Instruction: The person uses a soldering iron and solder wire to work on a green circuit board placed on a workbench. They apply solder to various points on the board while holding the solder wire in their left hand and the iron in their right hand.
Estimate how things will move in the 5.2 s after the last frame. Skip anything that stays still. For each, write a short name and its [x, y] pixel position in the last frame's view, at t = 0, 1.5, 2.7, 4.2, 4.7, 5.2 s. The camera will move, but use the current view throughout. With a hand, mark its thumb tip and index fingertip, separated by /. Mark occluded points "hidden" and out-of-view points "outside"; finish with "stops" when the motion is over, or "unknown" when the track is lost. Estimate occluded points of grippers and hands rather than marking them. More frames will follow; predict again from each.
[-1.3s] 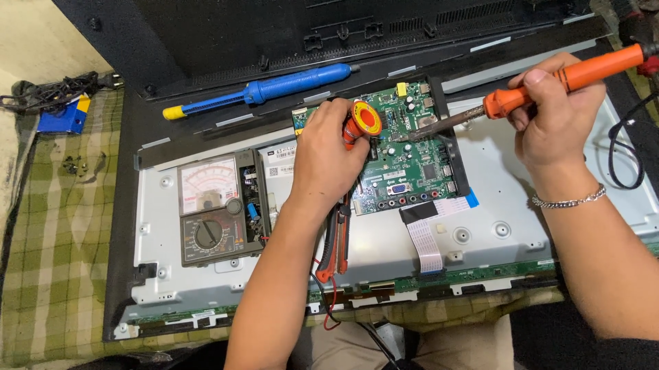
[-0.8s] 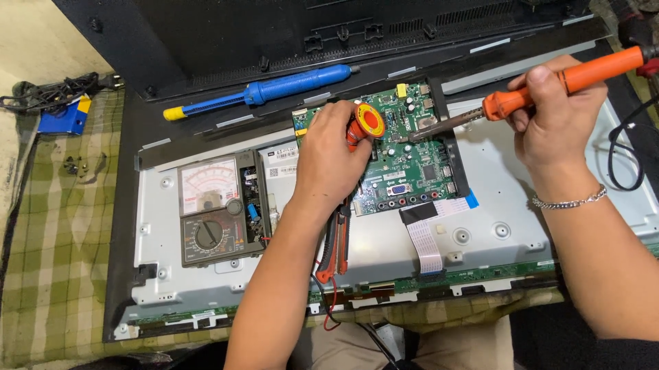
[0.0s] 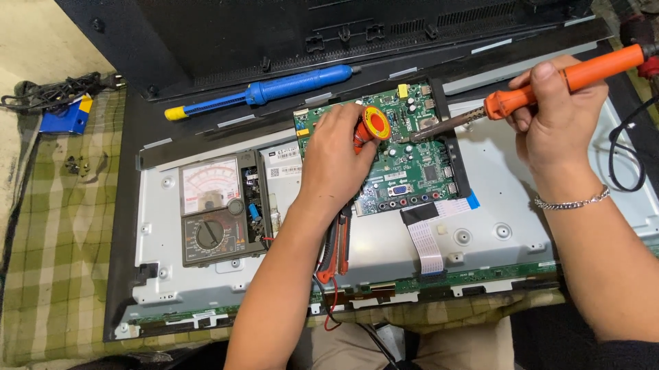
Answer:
orange-handled soldering iron: [521, 97] [521, 96] [523, 105] [524, 112] stops
right hand: [542, 63]/[525, 87] [534, 68]/[534, 84] [531, 93]/[527, 93] [522, 111]/[519, 98] stops

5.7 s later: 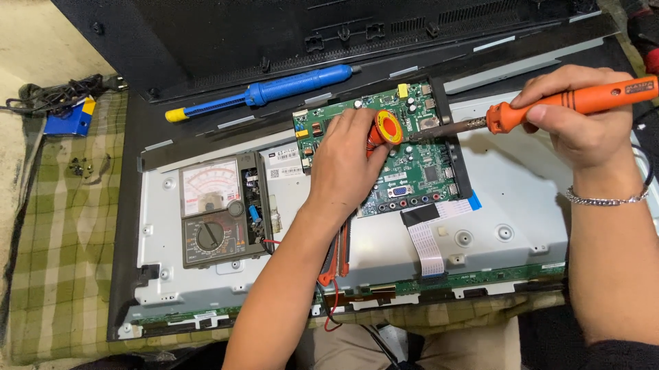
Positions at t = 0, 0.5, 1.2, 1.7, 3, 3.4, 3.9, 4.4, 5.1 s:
orange-handled soldering iron: [526, 112] [527, 112] [568, 71] [612, 27] [557, 72] [543, 92] [513, 101] [521, 100] [520, 101]
orange and yellow solder wire spool: [384, 128] [383, 130] [359, 115] [364, 122] [346, 133] [355, 137] [362, 147] [370, 151] [351, 134]
left hand: [385, 147]/[377, 121] [389, 144]/[378, 122] [376, 120]/[357, 103] [391, 134]/[369, 115] [363, 121]/[355, 126] [361, 136]/[362, 120] [369, 148]/[364, 135] [370, 154]/[371, 131] [359, 126]/[352, 121]
right hand: [528, 111]/[523, 98] [528, 110]/[522, 99] outside [578, 66]/[589, 43] [592, 64]/[574, 58] [573, 68]/[554, 80] [525, 79]/[515, 88] stops

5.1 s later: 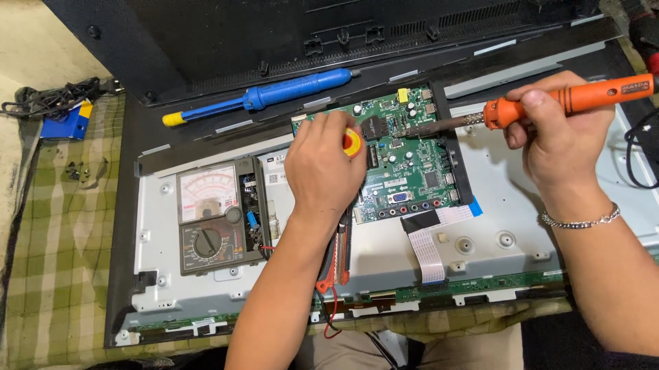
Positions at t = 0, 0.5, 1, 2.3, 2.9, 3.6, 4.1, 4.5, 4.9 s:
left hand: [358, 134]/[352, 129] [364, 138]/[342, 111] stops

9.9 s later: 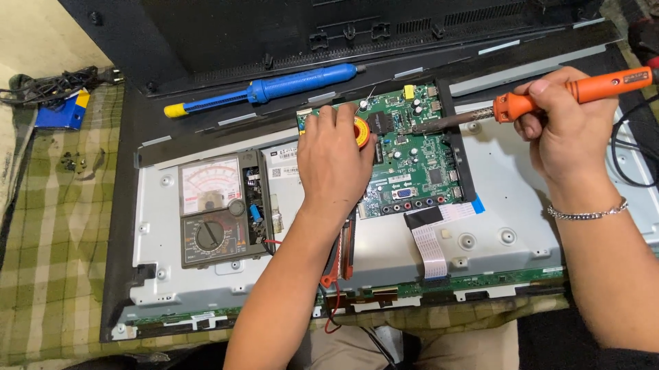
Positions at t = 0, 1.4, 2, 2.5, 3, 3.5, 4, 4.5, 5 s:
orange and yellow solder wire spool: [359, 132] [360, 132] [384, 158] [388, 163] [389, 164] [389, 164] [389, 164] [392, 163] [394, 161]
left hand: [372, 136]/[353, 109] [373, 135]/[352, 108] [379, 160]/[384, 138] [378, 156]/[387, 142] [383, 158]/[386, 144] stops

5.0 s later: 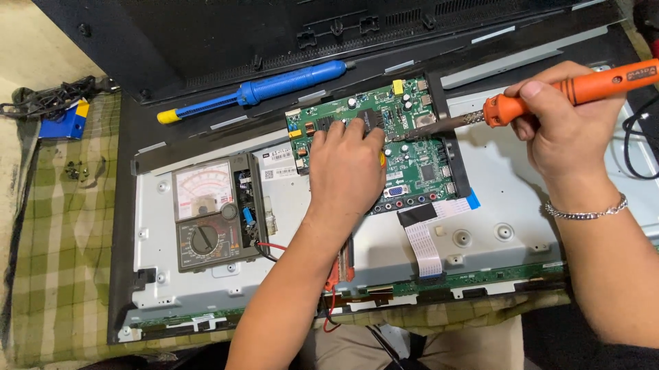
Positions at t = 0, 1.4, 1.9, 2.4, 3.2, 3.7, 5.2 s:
orange-handled soldering iron: [523, 104] [522, 115] [524, 114] [525, 116] [526, 120] [520, 119] [519, 117]
orange and yellow solder wire spool: [382, 159] [382, 155] hidden hidden [353, 129] [352, 133] [374, 139]
left hand: [375, 158]/[374, 139] [374, 158]/[373, 140] [371, 146]/[377, 133] [373, 145]/[375, 138] [341, 135]/[341, 116] [344, 138]/[341, 113] [369, 146]/[378, 128]
right hand: [527, 82]/[525, 94] [523, 95]/[520, 105] stops

